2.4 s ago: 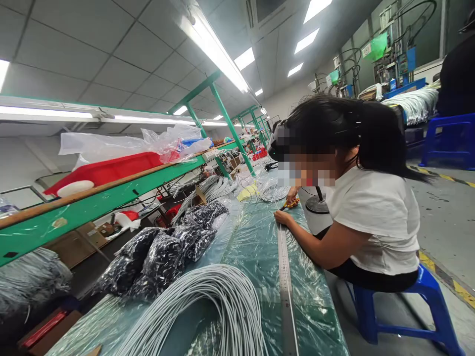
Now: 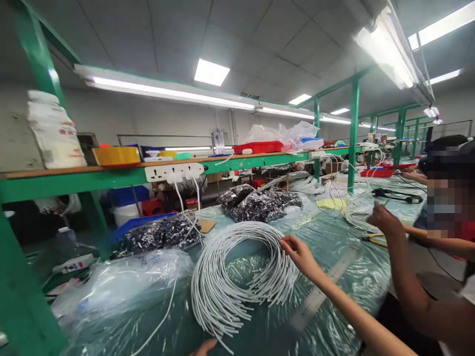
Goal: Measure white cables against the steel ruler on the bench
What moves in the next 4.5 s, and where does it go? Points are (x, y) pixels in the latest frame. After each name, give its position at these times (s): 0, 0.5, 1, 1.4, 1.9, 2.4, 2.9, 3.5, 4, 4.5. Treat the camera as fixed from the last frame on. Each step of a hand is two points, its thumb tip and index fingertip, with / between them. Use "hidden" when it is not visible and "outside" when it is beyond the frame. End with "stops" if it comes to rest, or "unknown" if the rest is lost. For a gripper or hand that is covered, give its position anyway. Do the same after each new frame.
white cable: hidden (340, 240) (346, 240) (326, 280) hidden outside outside outside outside outside
right hand: (278, 238)/(281, 247) (313, 304)/(309, 332) outside outside unknown

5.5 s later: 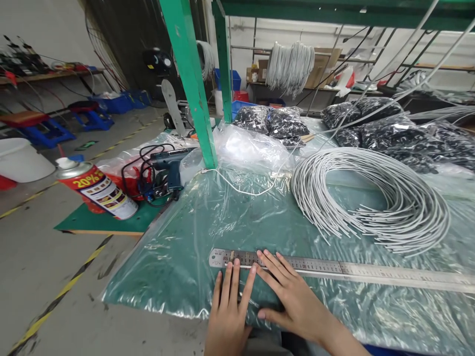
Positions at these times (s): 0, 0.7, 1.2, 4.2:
white cable: (349, 277) (339, 277) (340, 280) hidden
left hand: (253, 299)/(253, 270) (228, 340)/(241, 307) outside/(250, 338) unknown

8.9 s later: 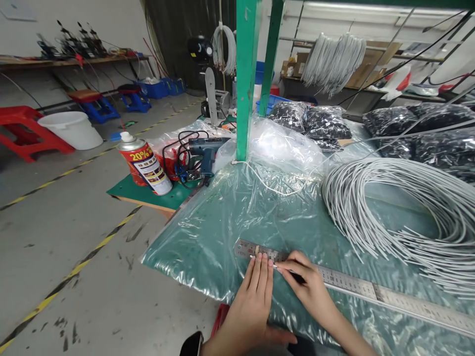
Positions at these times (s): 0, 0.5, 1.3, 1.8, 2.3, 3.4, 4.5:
white cable: (360, 298) (362, 296) (364, 295) (369, 294) (376, 296) (382, 296) (380, 301)
left hand: (298, 350)/(273, 265) (284, 331)/(272, 264) (284, 333)/(277, 268) (290, 333)/(272, 266) stops
right hand: (281, 266)/(275, 270) (281, 265)/(274, 269) (280, 262)/(274, 268) (279, 261)/(273, 266) (278, 261)/(273, 266) (280, 261)/(270, 261) (278, 261)/(273, 264)

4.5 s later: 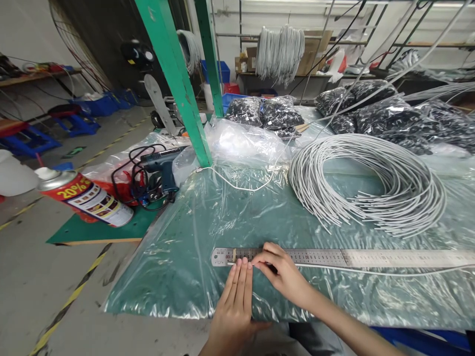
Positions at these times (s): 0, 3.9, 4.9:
left hand: (279, 325)/(251, 269) (248, 301)/(248, 307) (244, 298)/(245, 272)

